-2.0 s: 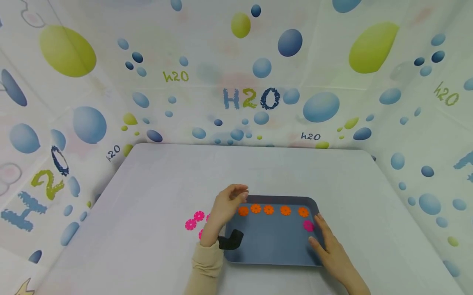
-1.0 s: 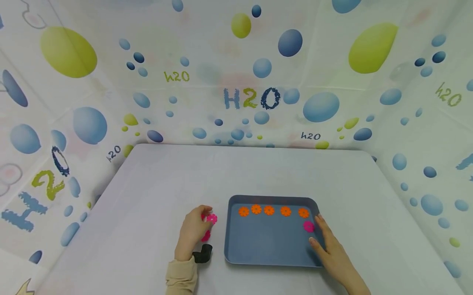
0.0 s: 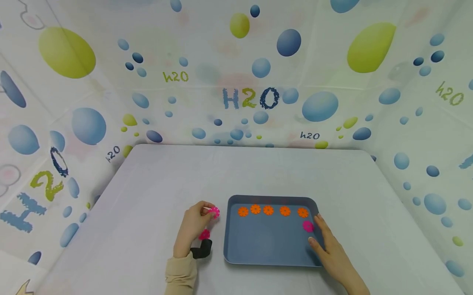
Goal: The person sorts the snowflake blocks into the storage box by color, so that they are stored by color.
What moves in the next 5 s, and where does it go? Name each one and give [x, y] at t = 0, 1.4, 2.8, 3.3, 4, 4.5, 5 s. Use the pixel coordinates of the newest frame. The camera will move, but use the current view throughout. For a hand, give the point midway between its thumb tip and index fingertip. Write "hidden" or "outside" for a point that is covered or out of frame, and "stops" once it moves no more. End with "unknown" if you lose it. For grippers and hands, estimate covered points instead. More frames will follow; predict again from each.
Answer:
pink snowflake block: [214, 212] [284, 208] [288, 227] stops
left hand: [208, 211] [277, 202] [282, 218] [270, 212] [212, 201] [194, 212] [191, 215]

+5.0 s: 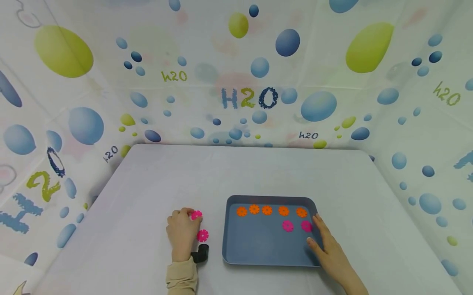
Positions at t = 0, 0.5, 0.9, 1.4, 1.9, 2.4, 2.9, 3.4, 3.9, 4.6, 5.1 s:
pink snowflake block: [197, 216] [202, 210] [213, 202] [240, 195] [262, 206] [270, 222] stops
left hand: [190, 215] [195, 209] [206, 199] [234, 191] [257, 204] [264, 219] [262, 217] [243, 205] [216, 205] [199, 226] [197, 228]

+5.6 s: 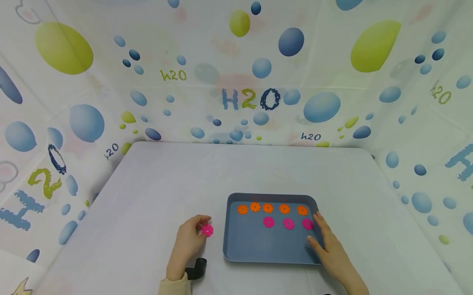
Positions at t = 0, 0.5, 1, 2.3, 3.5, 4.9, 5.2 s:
pink snowflake block: [207, 230] [209, 230] [209, 230] [234, 204] [255, 220] stops
left hand: [201, 227] [205, 227] [205, 225] [230, 198] [249, 209] [223, 198] [207, 202]

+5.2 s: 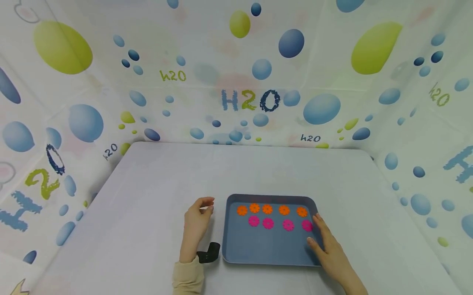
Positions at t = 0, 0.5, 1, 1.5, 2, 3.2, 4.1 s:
pink snowflake block: [191, 226] [191, 226] [190, 225] [189, 227] [194, 225] [237, 199] hidden
left hand: [207, 203] [185, 214] [184, 222] [188, 228] [189, 223] [231, 194] unknown

